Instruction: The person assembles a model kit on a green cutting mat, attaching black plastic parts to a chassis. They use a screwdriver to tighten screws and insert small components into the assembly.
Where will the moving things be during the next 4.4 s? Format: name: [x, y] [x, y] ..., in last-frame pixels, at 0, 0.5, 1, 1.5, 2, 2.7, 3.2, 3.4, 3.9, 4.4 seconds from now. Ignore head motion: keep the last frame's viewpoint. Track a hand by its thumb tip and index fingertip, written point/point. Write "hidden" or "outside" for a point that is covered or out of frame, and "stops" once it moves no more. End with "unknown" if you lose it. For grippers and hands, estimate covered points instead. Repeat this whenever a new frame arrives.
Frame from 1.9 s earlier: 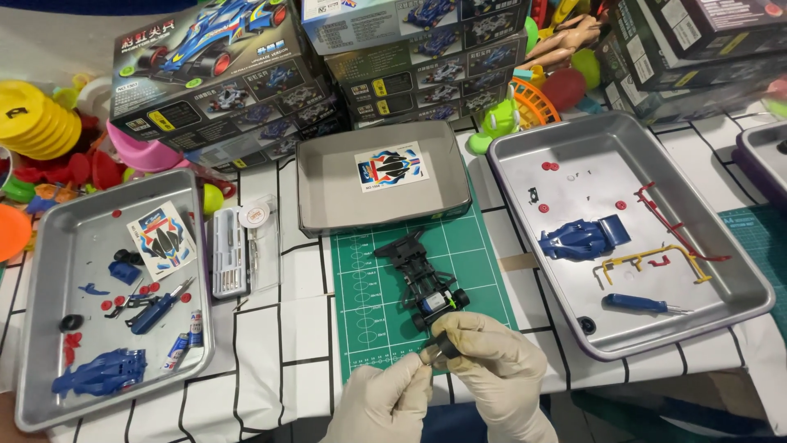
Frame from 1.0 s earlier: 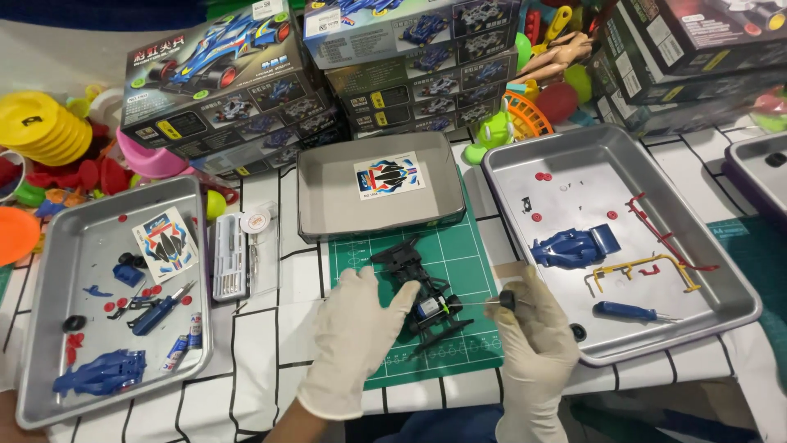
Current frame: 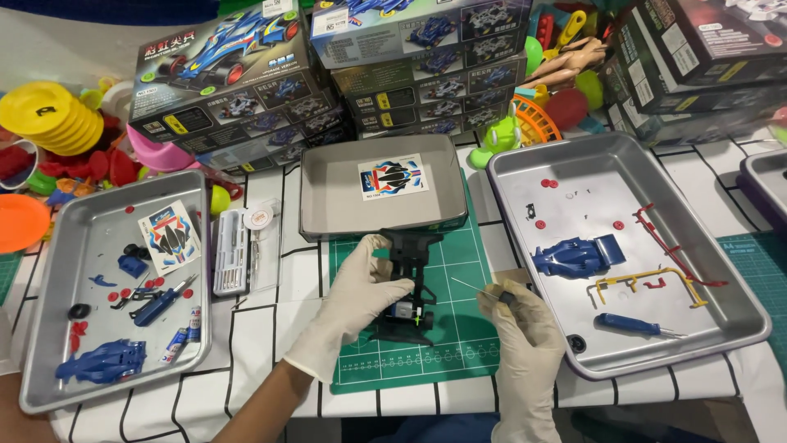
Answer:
black model car chassis: [406, 287] [386, 304] [385, 305] [380, 306] [386, 315] [410, 325] [412, 323] [417, 331] [393, 317] [390, 305]
metal axle with black wheel: [502, 297] [470, 292] [465, 292] [458, 294] [457, 297] [449, 293] [447, 291] [431, 289] [373, 277] [350, 286]
left hand: [410, 285]/[399, 252] [388, 303]/[399, 283] [395, 305]/[408, 283] [388, 306]/[400, 286] [401, 313]/[413, 295] [417, 319]/[431, 297] [403, 309]/[432, 292] [405, 320]/[417, 297] [374, 318]/[375, 273] [398, 316]/[344, 292]
right hand: [495, 305]/[505, 284] [464, 300]/[471, 279] [459, 300]/[465, 280] [451, 304]/[456, 283] [448, 306]/[455, 284] [445, 306]/[458, 289] [460, 306]/[452, 292] [438, 307]/[432, 285] [575, 326]/[563, 304] [587, 350]/[582, 339]

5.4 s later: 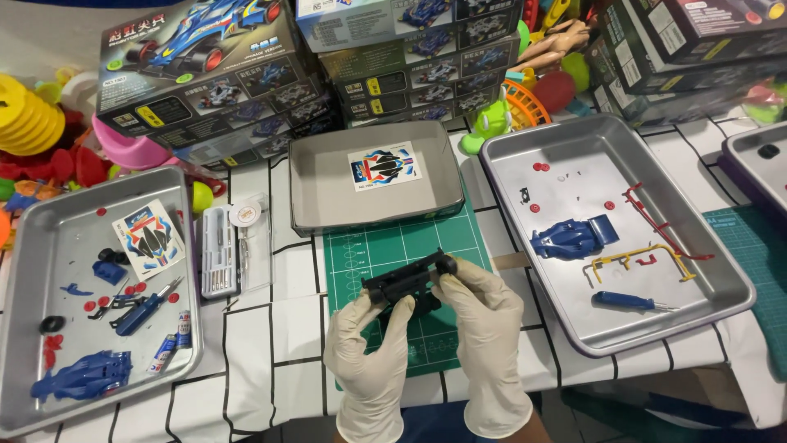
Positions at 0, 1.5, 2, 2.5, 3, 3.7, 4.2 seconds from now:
black model car chassis: [408, 285] [414, 287] [421, 293] [423, 294] [423, 292] [419, 289] [411, 285]
metal axle with black wheel: [373, 292] [380, 295] [389, 303] [391, 304] [392, 301] [388, 296] [385, 302]
left hand: [409, 300]/[371, 295] [405, 304]/[373, 297] [415, 309]/[384, 305] [415, 309]/[385, 306] [416, 308]/[386, 304] [415, 306]/[386, 302] [407, 305]/[379, 299]
right hand: [446, 282]/[450, 262] [444, 280]/[449, 263] [451, 286]/[454, 265] [452, 286]/[459, 268] [452, 285]/[462, 267] [447, 283]/[461, 265] [411, 305]/[460, 244]

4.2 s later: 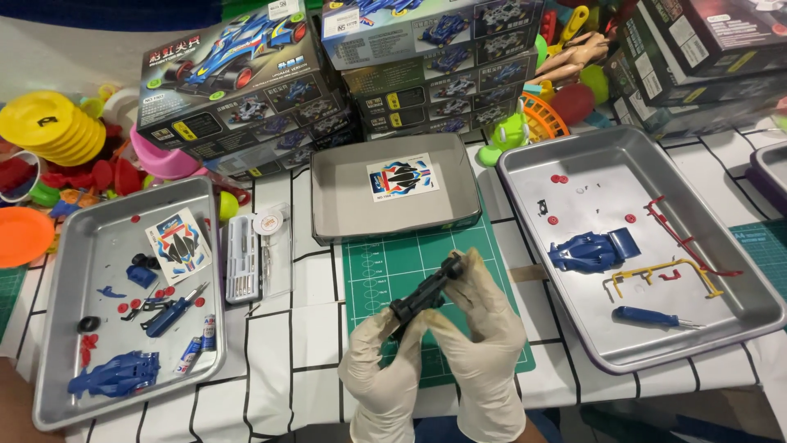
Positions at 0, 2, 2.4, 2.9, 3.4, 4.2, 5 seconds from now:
black model car chassis: [425, 295] [438, 311] [437, 321] [442, 317] [426, 300] [448, 281] [438, 295]
left hand: [422, 315]/[394, 308] [430, 340]/[422, 315] [411, 340]/[439, 330] [409, 308]/[408, 272] [425, 386]/[401, 339] [469, 349]/[446, 283] [460, 377]/[442, 295]
right hand: [425, 315]/[474, 256] [439, 381]/[494, 263] [468, 380]/[469, 337] [448, 398]/[463, 350] [490, 307]/[482, 277] [541, 336]/[545, 312] [567, 338]/[567, 311]

